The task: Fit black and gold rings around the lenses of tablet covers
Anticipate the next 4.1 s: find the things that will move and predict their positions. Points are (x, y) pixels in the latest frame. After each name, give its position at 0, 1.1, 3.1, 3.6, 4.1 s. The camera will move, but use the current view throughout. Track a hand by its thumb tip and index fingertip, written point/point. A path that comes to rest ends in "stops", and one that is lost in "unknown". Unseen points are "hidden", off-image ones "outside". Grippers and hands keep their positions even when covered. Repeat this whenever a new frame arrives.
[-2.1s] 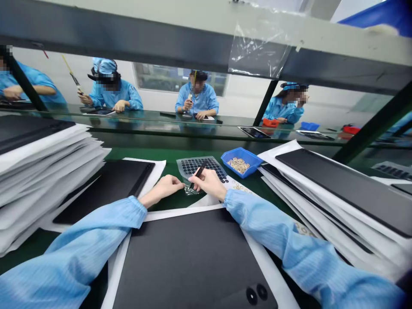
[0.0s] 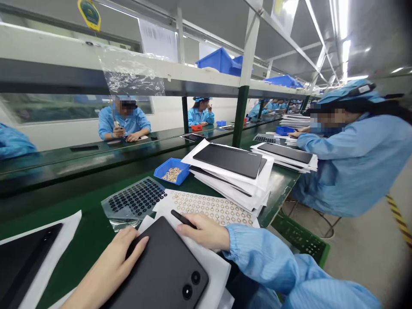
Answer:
black tweezers: (185, 221) (166, 202) (131, 235) (128, 225) (162, 160)
plastic sheet of black rings: (134, 202) (134, 202) (140, 201) (126, 192) (114, 171)
black tablet cover: (154, 275) (134, 305) stops
right hand: (177, 228)/(187, 233) (154, 214)/(163, 220) (129, 237)/(124, 234) (125, 219)/(125, 212) (147, 161)/(148, 163)

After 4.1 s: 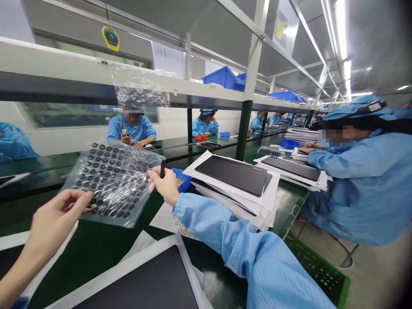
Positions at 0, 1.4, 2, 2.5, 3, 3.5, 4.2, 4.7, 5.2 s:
black tweezers: (162, 171) (180, 186) (171, 188) (139, 224) (135, 226) (134, 229) (134, 228) (137, 224) (136, 225)
plastic sheet of black rings: (113, 182) (131, 211) (132, 211) (128, 209) (127, 207) (125, 209) stops
small blue bin of gold rings: (181, 179) (174, 186) (173, 189) stops
left hand: (92, 195)/(86, 200) (96, 230)/(104, 231) (91, 227)/(94, 212) (104, 223)/(100, 231) (119, 222)/(118, 231) (123, 235)/(122, 241) (124, 232)/(123, 240) (125, 235)/(124, 241) (119, 236)/(123, 242)
right hand: (147, 172)/(148, 174) (183, 191)/(184, 190) (168, 194)/(170, 196) (133, 239)/(132, 232) (127, 242)/(126, 233) (126, 236)/(127, 235) (122, 239)/(126, 235) (126, 233)/(130, 235) (126, 237)/(127, 236)

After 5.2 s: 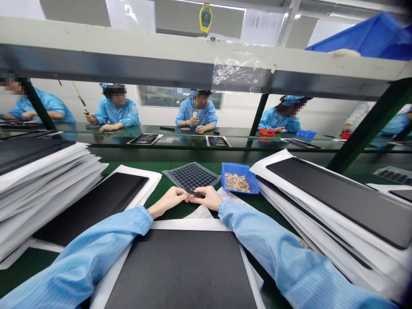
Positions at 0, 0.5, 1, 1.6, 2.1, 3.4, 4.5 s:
black tweezers: (198, 195) (200, 193) (199, 194) (196, 194) (197, 189) stops
left hand: (187, 197)/(189, 203) (188, 198)/(190, 204) (188, 197)/(184, 206) (181, 207)/(191, 205) (181, 207)/(192, 206) (184, 201)/(187, 198) (182, 200)/(178, 195)
right hand: (190, 200)/(190, 200) (193, 196)/(192, 201) (192, 199)/(193, 202) (192, 201)/(192, 203) (195, 193)/(198, 195) (195, 190)/(197, 193) (194, 186)/(197, 188)

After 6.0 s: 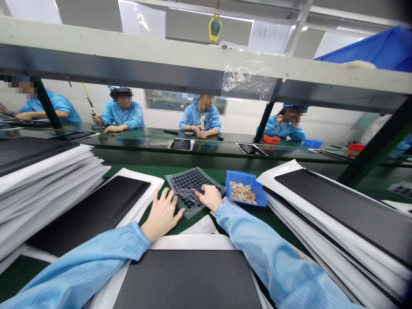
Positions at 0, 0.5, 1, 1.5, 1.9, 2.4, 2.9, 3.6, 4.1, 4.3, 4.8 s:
black tweezers: (200, 191) (200, 191) (199, 191) (193, 198) (193, 201) (202, 209) (208, 211) (265, 199) (259, 218) stops
black tablet cover: (188, 282) (188, 282) (188, 282) (188, 282) (188, 282) (188, 282) (188, 282) (188, 282) (188, 282) (188, 282) outside
left hand: (183, 206)/(177, 199) (180, 199)/(176, 198) (179, 198)/(180, 195) (175, 198)/(182, 189) (175, 199)/(182, 198) (176, 199)/(183, 199) (176, 199)/(183, 199) (178, 196)/(181, 192) (238, 239)/(240, 239) (234, 240)/(239, 238) (235, 239)/(237, 234)
right hand: (197, 192)/(200, 194) (196, 192)/(201, 194) (197, 193)/(196, 187) (198, 199)/(184, 192) (197, 201)/(187, 201) (208, 208)/(196, 208) (210, 210)/(198, 210) (251, 200)/(246, 208) (246, 215)/(250, 221) stops

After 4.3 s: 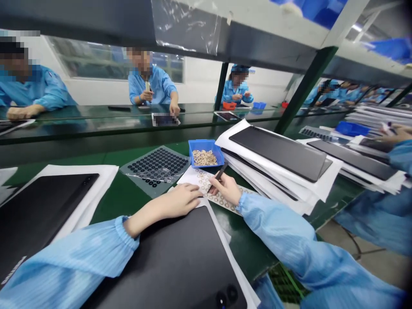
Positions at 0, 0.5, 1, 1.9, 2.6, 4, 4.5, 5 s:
black tweezers: (218, 177) (218, 178) (262, 255) (256, 244) (258, 246) (260, 189) (217, 147) (219, 149)
black tablet cover: (171, 264) (144, 287) (141, 274) (146, 260) stops
gold ring: hidden hidden (234, 290) (227, 273) stops
left hand: (199, 201)/(204, 197) (199, 200)/(202, 195) outside outside/(234, 291) outside/(231, 289) (217, 307)/(225, 274) outside/(222, 281) outside/(227, 279)
right hand: (207, 179)/(211, 182) (207, 177)/(213, 181) (252, 254)/(252, 269) (243, 240)/(245, 255) (242, 244)/(247, 258) (244, 197)/(243, 204) (210, 152)/(211, 149) (211, 152)/(214, 151)

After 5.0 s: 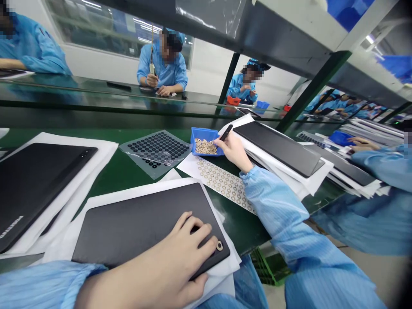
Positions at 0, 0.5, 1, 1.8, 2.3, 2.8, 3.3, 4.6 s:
black tweezers: (223, 137) (262, 238) (259, 238) (252, 232) (258, 239) (252, 214) (215, 136) (166, 159)
gold ring: (220, 245) (220, 245) (220, 245) (220, 246) (220, 247) (218, 235) hidden hidden
left hand: (208, 272)/(220, 250) (208, 264)/(221, 257) (208, 264)/(218, 257) (208, 262)/(218, 261) (207, 264)/(218, 259) (206, 268)/(220, 264) (207, 266)/(219, 262) (143, 169)/(136, 181)
right hand: (215, 140)/(218, 139) (248, 233)/(249, 242) (240, 232)/(242, 240) (234, 229)/(238, 237) (233, 237)/(235, 242) (235, 211)/(238, 222) (209, 137)/(211, 138) (161, 164)/(166, 164)

